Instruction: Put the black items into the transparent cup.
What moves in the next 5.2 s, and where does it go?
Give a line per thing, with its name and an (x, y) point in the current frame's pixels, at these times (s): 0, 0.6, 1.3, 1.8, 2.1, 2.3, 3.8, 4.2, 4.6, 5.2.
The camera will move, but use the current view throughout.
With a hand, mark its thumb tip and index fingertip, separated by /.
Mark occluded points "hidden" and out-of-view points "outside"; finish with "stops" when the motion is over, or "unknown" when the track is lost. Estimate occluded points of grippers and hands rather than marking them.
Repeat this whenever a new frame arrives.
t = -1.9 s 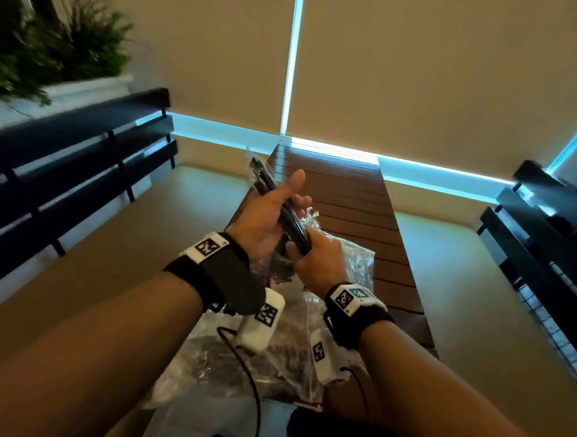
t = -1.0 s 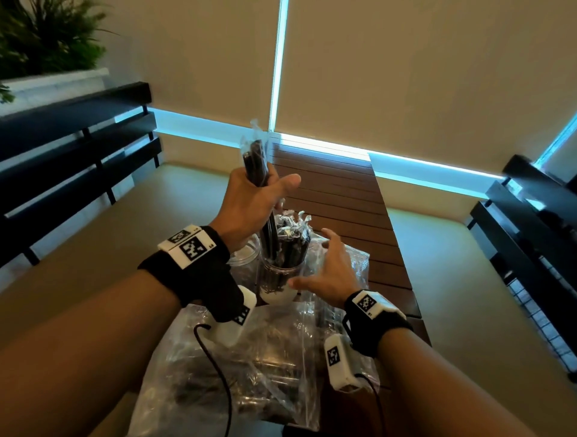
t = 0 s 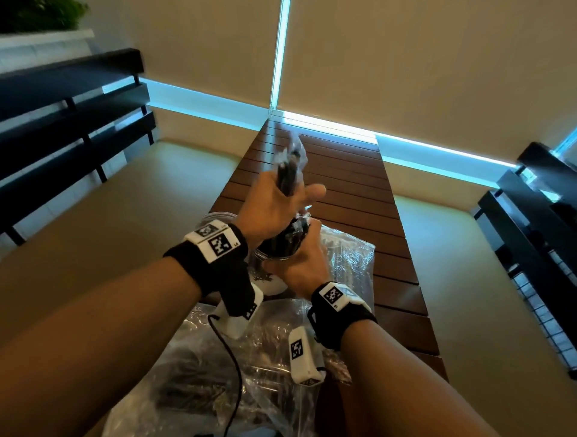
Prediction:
bundle of wrapped black straws: (286, 203) (283, 243) hidden hidden hidden hidden hidden hidden hidden hidden
bundle of wrapped black straws: (221, 396) (221, 396) (221, 396) (236, 396) (227, 396) (225, 399) (343, 206) (246, 207) (273, 186) (228, 172)
clear plastic zip bag: (225, 378) (225, 378) (225, 378) (232, 373) (225, 371) (228, 371) (242, 353) (224, 370) stops
left hand: (324, 189)/(302, 203) (316, 210)/(326, 174) (265, 297)/(264, 285) (200, 419)/(233, 327) (199, 424)/(231, 329) (200, 423)/(232, 332) (227, 384)/(225, 336) (280, 172)/(277, 189) (325, 164)/(303, 179) (272, 146)/(250, 160)
right hand: (262, 260)/(295, 225) (261, 260)/(296, 228) (332, 310)/(331, 314) (261, 408)/(268, 381) (255, 409)/(253, 384) (245, 412)/(248, 403) (338, 246)/(351, 246) (261, 254)/(261, 241) (253, 267)/(267, 263) (277, 258)/(320, 214)

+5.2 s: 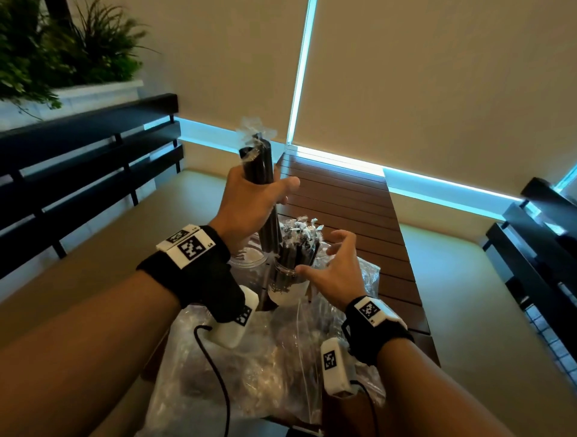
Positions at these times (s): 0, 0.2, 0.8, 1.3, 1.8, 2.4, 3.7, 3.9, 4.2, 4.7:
bundle of wrapped black straws: (264, 196) (268, 199) (271, 202) (270, 205) (284, 211) (294, 229) hidden hidden hidden hidden
left hand: (295, 179)/(280, 188) (298, 182)/(284, 194) (293, 177)/(284, 187) (285, 177)/(279, 181) (308, 197)/(297, 206) (326, 206)/(316, 168) (314, 217)/(309, 208) (307, 218)/(300, 214) (308, 226)/(301, 217) (317, 229)/(300, 219)
right hand: (294, 267)/(330, 233) (283, 270)/(332, 225) (277, 255)/(307, 230) (280, 253)/(307, 229) (284, 258)/(310, 232) (284, 259)/(310, 232) (276, 266)/(307, 232) (273, 274)/(301, 239) stops

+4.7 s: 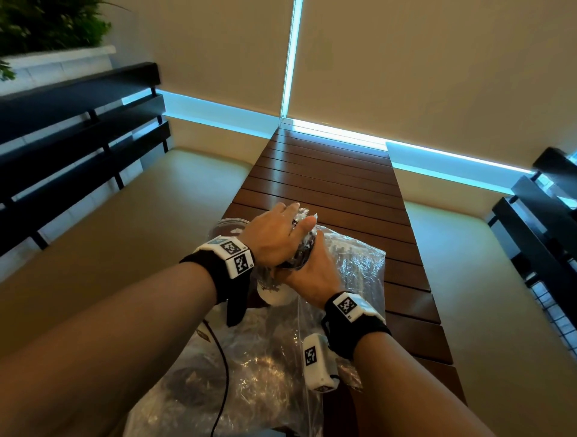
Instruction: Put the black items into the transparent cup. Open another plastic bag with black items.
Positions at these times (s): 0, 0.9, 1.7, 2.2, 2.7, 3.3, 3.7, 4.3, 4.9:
clear plastic zip bag: (236, 374) (236, 374) (236, 374) (236, 374) (236, 374) (236, 374) (236, 374) (239, 373) (287, 391)
clear zip bag of thin black straws: (358, 278) (358, 278) (358, 278) (358, 278) (358, 278) (358, 278) (358, 278) (354, 322) (371, 299)
left hand: (316, 216)/(296, 203) (292, 266)/(300, 220) (284, 269)/(297, 216) (297, 252)/(298, 239) (297, 274)/(302, 206) (306, 289)/(304, 201) (300, 264)/(289, 255) (205, 415)/(240, 352) (274, 427)/(298, 373)
right hand: (270, 270)/(296, 232) (288, 269)/(309, 211) (288, 264)/(297, 214) (302, 240)/(298, 226) (303, 231)/(301, 206) (307, 228)/(313, 204) (352, 266)/(351, 285) (340, 380)/(336, 325) (383, 329)/(390, 312)

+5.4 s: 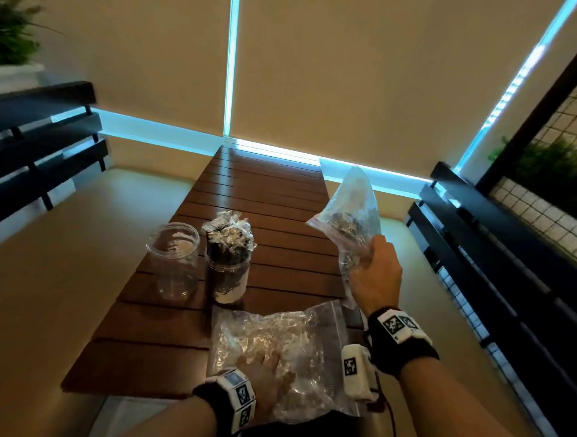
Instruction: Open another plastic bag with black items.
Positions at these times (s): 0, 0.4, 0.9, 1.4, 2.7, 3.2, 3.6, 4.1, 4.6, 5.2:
clear plastic zip bag: (281, 360) (298, 352) (310, 343) (295, 375) stops
clear zip bag of thin black straws: (350, 225) (355, 237) (346, 253) (354, 337) (372, 351) (380, 319) (444, 292) (359, 351) (346, 345) (330, 304)
left hand: (281, 392)/(292, 371) (295, 392)/(296, 355) (289, 331)/(299, 317) (346, 233)/(341, 240) (337, 240)/(343, 247) (354, 225)/(351, 237) (340, 254)/(323, 276) (312, 278)/(305, 273) (293, 272)/(293, 277) (271, 287)/(278, 289)
right hand: (361, 255)/(366, 254) (389, 235)/(386, 237) (370, 232)/(364, 232) (332, 248)/(348, 247) (341, 243)/(343, 260) (392, 229)/(381, 232) (449, 202)/(433, 203) (362, 255)/(358, 266) (317, 297)/(307, 292) (302, 301)/(300, 302)

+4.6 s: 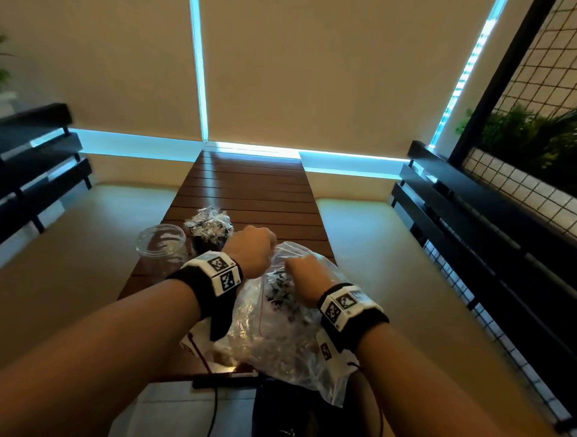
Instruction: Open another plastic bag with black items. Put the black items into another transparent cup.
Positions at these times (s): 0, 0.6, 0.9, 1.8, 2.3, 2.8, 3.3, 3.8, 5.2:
clear zip bag of thin black straws: (290, 288) (290, 268) (287, 263) (281, 263) stops
transparent plastic cup: (163, 254) (163, 254) (163, 254) (163, 254) (163, 254) (163, 254) (163, 254) (165, 257) (160, 281)
bundle of thin black straws: hidden (271, 275) (265, 276) (250, 277) (235, 252) (226, 253) (238, 246) (257, 207) (100, 175)
left hand: (269, 253)/(268, 257) (252, 270)/(259, 271) (248, 272)/(256, 271) (253, 312)/(254, 301) (276, 284)/(265, 253) (267, 268)/(267, 258) (274, 265)/(265, 250) (177, 252)/(167, 233) (175, 151)/(148, 167)
right hand: (292, 271)/(283, 269) (283, 280)/(283, 281) (274, 286)/(277, 290) (255, 286)/(261, 287) (240, 264)/(240, 259) (238, 265)/(230, 249) (253, 271)/(255, 271) (258, 210)/(261, 223) (140, 264)/(165, 247)

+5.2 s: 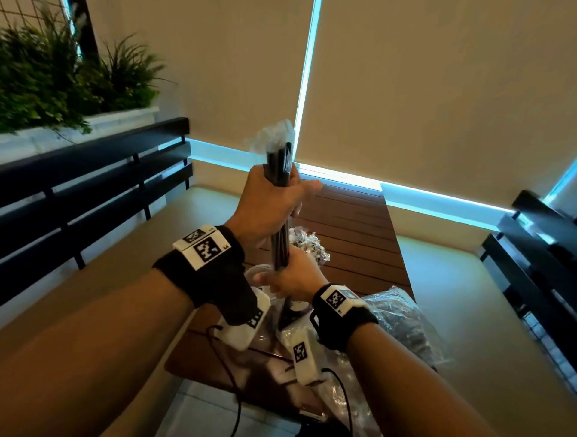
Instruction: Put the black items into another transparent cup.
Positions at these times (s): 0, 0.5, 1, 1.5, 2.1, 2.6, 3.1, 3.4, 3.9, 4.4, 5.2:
bundle of thin black straws: (280, 205) (266, 226) (254, 283) (255, 280) (272, 274) stops
small bunch of thin black straws: hidden hidden hidden hidden hidden (331, 341) (324, 343) (315, 332) (328, 276) (333, 266) (314, 260)
left hand: (315, 182)/(293, 195) (294, 208)/(278, 218) (267, 272)/(257, 275) (267, 280)/(256, 276) (316, 257)/(305, 263) (301, 359)/(304, 348) (315, 348)/(309, 346) (328, 348)/(313, 308) (363, 334)/(351, 296) (351, 281)/(354, 290) (331, 268)/(331, 285)
right hand: (250, 278)/(270, 265) (270, 289)/(282, 262) (280, 300)/(274, 298) (282, 299)/(274, 299) (336, 324)/(332, 330) (347, 326)/(345, 323) (337, 334)/(340, 336) (329, 329)/(323, 325) (324, 288)/(328, 287) (339, 276)/(347, 259) (331, 322)/(335, 331)

